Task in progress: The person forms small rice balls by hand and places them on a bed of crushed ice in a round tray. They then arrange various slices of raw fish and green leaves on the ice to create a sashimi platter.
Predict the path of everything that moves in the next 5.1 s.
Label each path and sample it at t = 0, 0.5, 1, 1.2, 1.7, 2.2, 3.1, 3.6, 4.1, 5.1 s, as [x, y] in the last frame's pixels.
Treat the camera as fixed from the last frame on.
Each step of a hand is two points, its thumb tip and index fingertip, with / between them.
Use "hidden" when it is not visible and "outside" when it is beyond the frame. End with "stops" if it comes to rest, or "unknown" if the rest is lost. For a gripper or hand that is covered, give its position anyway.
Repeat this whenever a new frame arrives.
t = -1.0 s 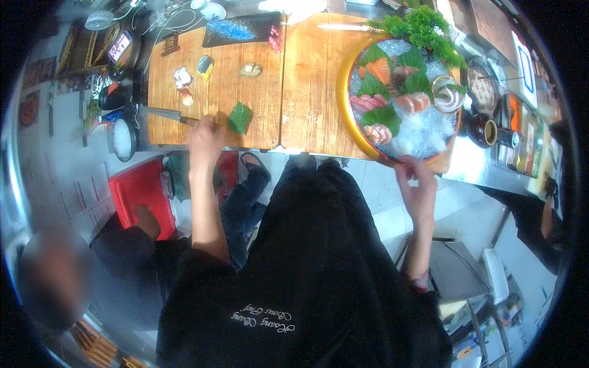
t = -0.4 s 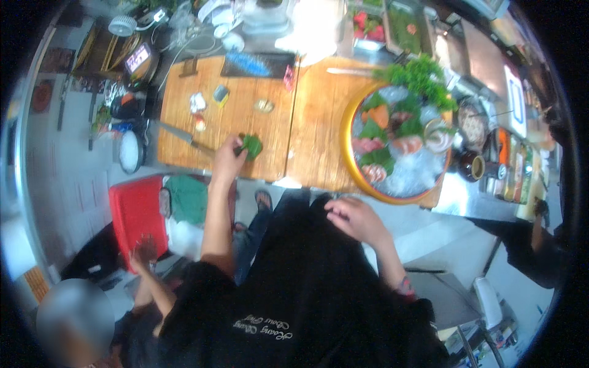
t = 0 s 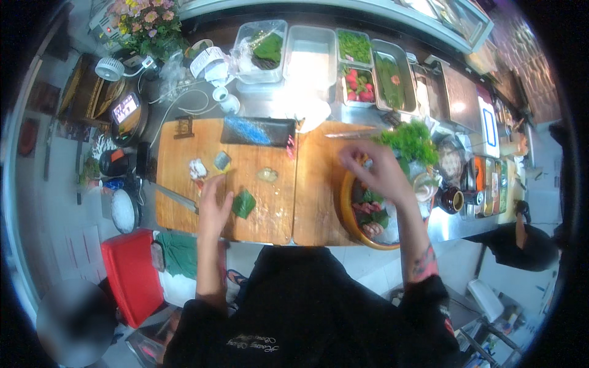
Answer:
stack of shiso leaves: [267, 52] [267, 61] [271, 51] [288, 58] [307, 201] [305, 196] [310, 199] stops
green shiso leaf: hidden hidden hidden hidden hidden hidden [411, 202] [417, 196] [419, 200] [423, 209]
left hand: [230, 194]/[223, 177] [224, 191]/[224, 174] [215, 176]/[213, 156] [207, 166]/[206, 145] [275, 222]/[277, 207] [290, 208]/[285, 183] [404, 223]/[411, 215] [411, 211]/[413, 206] [417, 209]/[413, 209] [206, 171]/[199, 170]
right hand: [342, 160]/[341, 152] [279, 71]/[284, 66] [280, 60]/[283, 47] [296, 66]/[298, 56] [315, 233]/[319, 223] [303, 211]/[307, 201] [414, 211]/[417, 206] [415, 209]/[417, 206] [420, 206]/[424, 199] [237, 203]/[234, 193]

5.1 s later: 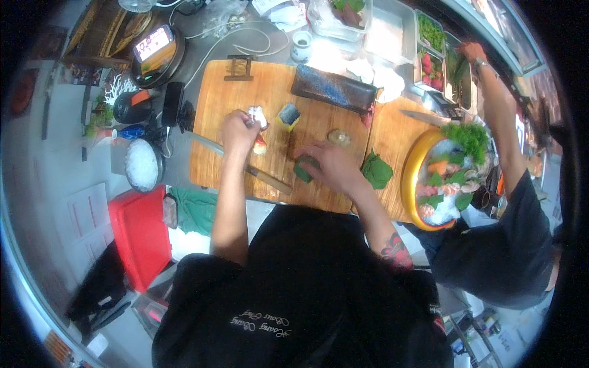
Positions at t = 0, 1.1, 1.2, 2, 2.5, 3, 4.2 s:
white and purple octopus slices: [257, 117] [388, 193] [402, 204] [461, 200] [460, 199] [464, 201] [465, 203]
left hand: [257, 123]/[247, 119] [378, 195]/[386, 179] [392, 204]/[402, 188] [456, 201]/[460, 193] [450, 196]/[449, 189] [456, 192]/[461, 185] [354, 186]/[355, 176]
right hand: [305, 165]/[302, 153] [379, 207]/[386, 192] [391, 215]/[400, 200] [450, 204]/[454, 197] [452, 201]/[456, 197] [452, 198]/[457, 193] [417, 202]/[419, 192]

